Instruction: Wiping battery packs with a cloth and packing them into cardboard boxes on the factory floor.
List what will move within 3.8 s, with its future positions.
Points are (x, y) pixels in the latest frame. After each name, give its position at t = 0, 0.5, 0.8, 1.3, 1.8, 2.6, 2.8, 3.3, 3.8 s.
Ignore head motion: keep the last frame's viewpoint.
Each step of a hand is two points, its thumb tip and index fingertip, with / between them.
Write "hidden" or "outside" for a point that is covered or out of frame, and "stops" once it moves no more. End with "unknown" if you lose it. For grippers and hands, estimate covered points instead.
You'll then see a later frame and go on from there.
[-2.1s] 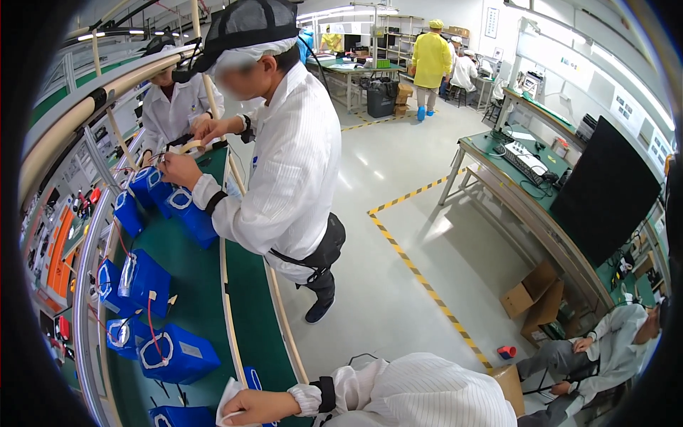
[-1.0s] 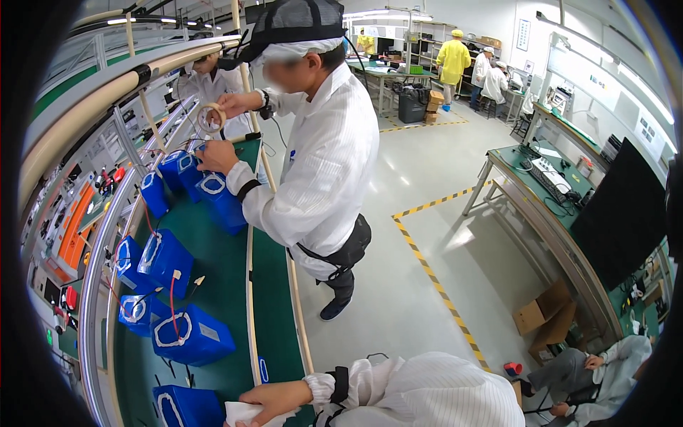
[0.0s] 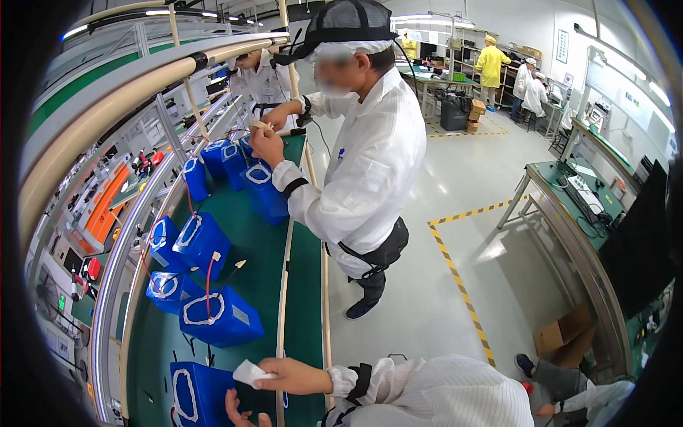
white wiping cloth: (251, 374) (254, 406) (247, 409) (234, 386) (185, 366) (176, 369) (175, 384) (183, 354) (241, 348)
left hand: (265, 413)/(232, 394) (282, 415)/(241, 396) (254, 418)/(243, 409) (257, 422)/(245, 412) outside/(240, 426) outside outside (232, 415)/(195, 418) (199, 414)/(173, 408)
right hand: (257, 384)/(257, 381) (261, 417)/(265, 417) (249, 413)/(248, 416) (230, 385)/(234, 381) (201, 392)/(197, 387) (200, 386)/(193, 385) (200, 389)/(194, 390) (195, 349)/(191, 346) (238, 340)/(237, 346)

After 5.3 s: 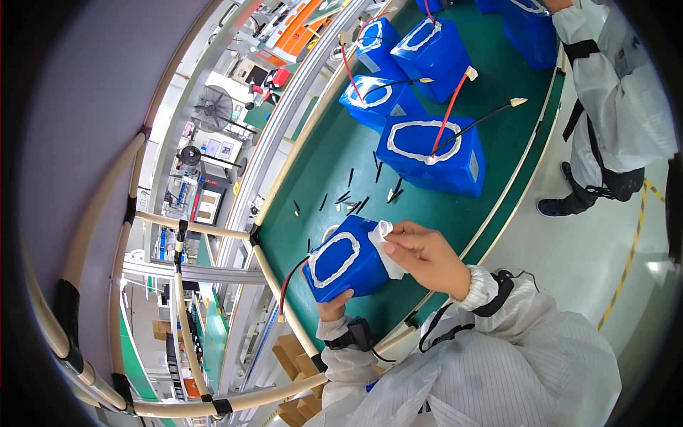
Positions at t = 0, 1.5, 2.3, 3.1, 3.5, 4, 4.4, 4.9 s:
white wiping cloth: (386, 248) (386, 243) (342, 236) (338, 228) (341, 224) (337, 222) (343, 229) (351, 245)
left hand: (350, 291)/(317, 260) (355, 287)/(319, 259) (312, 266)/(312, 245) (330, 272)/(316, 250) (347, 280)/(311, 248) (351, 278)/(317, 245) (353, 277)/(319, 247) unknown
right hand: (386, 252)/(383, 244) (387, 247)/(391, 241) (352, 234)/(359, 226) (349, 227)/(355, 221) (354, 228)/(358, 220) (350, 222)/(357, 216) (357, 229)/(363, 223) (366, 247)/(370, 240)

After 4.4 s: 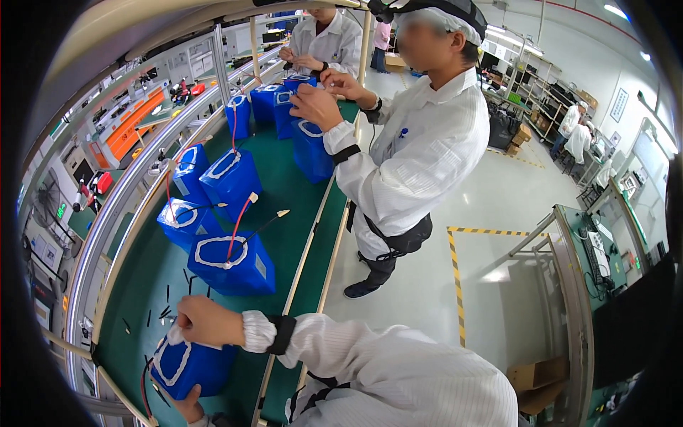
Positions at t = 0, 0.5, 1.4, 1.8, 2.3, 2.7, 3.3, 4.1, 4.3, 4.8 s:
blue battery pack: (192, 364) (194, 362) (198, 359) (193, 359) (192, 358) (185, 366) (185, 364) (176, 372) (172, 387) (174, 378)
white wiping cloth: (175, 333) (185, 344) (178, 323) (176, 324) (208, 339) (189, 344) (200, 335) (176, 347) (209, 393) (186, 369)
right hand: (186, 331)/(190, 326) (198, 344)/(199, 338) (187, 323)/(187, 316) (188, 323)/(189, 316) (205, 334)/(200, 328) (195, 346)/(194, 339) (184, 330)/(185, 327) (183, 350)/(174, 341) (222, 388)/(205, 389) (206, 386)/(188, 379)

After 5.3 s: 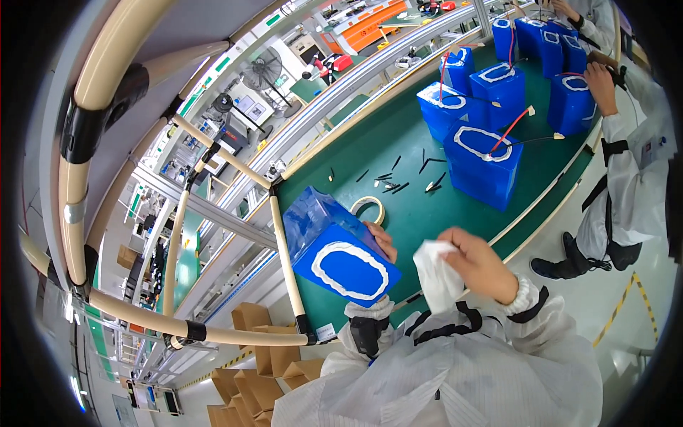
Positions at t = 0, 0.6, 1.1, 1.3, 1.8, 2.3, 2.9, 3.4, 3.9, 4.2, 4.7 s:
blue battery pack: (336, 248) (338, 248) (343, 243) (338, 265) (359, 352) outside outside outside outside (258, 422) (230, 390)
white wiping cloth: (437, 273) (403, 274) (425, 243) (440, 229) (442, 270) outside outside (276, 424) (262, 426) outside (211, 377)
left hand: (340, 243)/(365, 217) (338, 245)/(360, 222) (322, 264)/(343, 229) (338, 267)/(353, 239) (350, 346)/(377, 314) outside/(349, 420) outside outside outside outside/(254, 422) (236, 409)/(236, 397)
right hand: (444, 260)/(438, 249) (411, 284)/(402, 278) (432, 255)/(420, 248) (449, 252)/(444, 248) (453, 310)/(452, 299) outside outside (264, 420)/(267, 422) (259, 424)/(255, 425) (228, 420)/(234, 422) (202, 379)/(217, 382)

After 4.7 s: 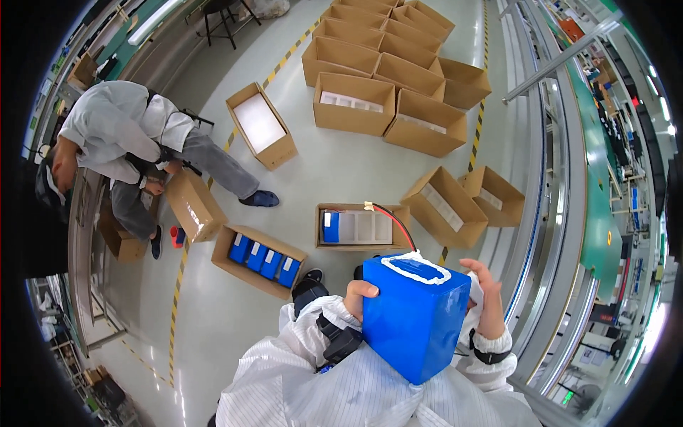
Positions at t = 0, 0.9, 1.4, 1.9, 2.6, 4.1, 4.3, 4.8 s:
blue battery pack: (415, 315) (400, 259) (387, 246) (412, 238) (403, 238) (368, 228) (363, 230) (357, 230)
white wiping cloth: (474, 299) hidden hidden hidden hidden (385, 231) (380, 235) (369, 230)
left hand: (377, 289)/(408, 267) (398, 259)/(373, 238) (352, 236)/(360, 229) (392, 243)/(411, 242) (380, 261)/(389, 248) (361, 225)/(358, 238) (351, 232)/(359, 237) (345, 242)/(356, 243)
right hand: (493, 282)/(463, 266) (425, 276)/(409, 250) (423, 257)/(398, 236) (419, 202)/(396, 216) (436, 220)/(398, 200) (373, 211)/(374, 217) (367, 217)/(371, 222) (350, 219)/(359, 218)

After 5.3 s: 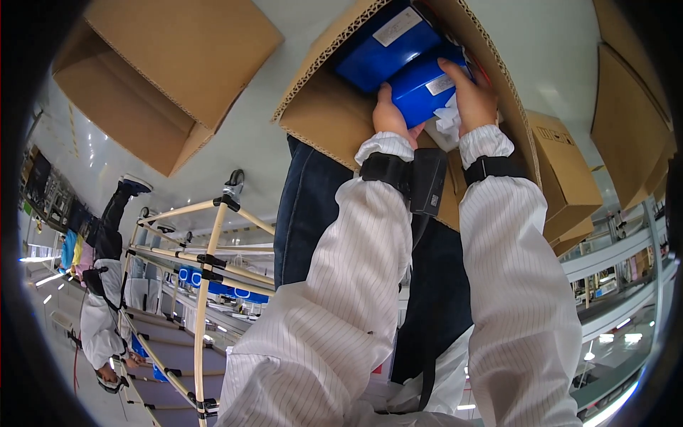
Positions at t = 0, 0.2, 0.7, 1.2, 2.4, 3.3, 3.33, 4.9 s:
blue battery pack: (425, 84) (423, 86) (421, 85) (422, 76) (424, 79) (436, 70) (437, 71) outside
white wiping cloth: (447, 117) (445, 117) (443, 112) (424, 114) (430, 109) hidden hidden (334, 419)
left hand: (377, 77)/(394, 87) (379, 78)/(395, 90) (385, 83)/(396, 90) (374, 77)/(379, 96) (378, 76)/(378, 95) (432, 103)/(447, 63) (429, 102)/(443, 63) (327, 419)/(319, 417)
right hand: (444, 61)/(454, 62) (440, 59)/(452, 64) (436, 58)/(453, 65) (421, 67)/(435, 76) (417, 68)/(448, 67) (463, 87)/(474, 63) (462, 88)/(475, 65) (340, 420)/(337, 423)

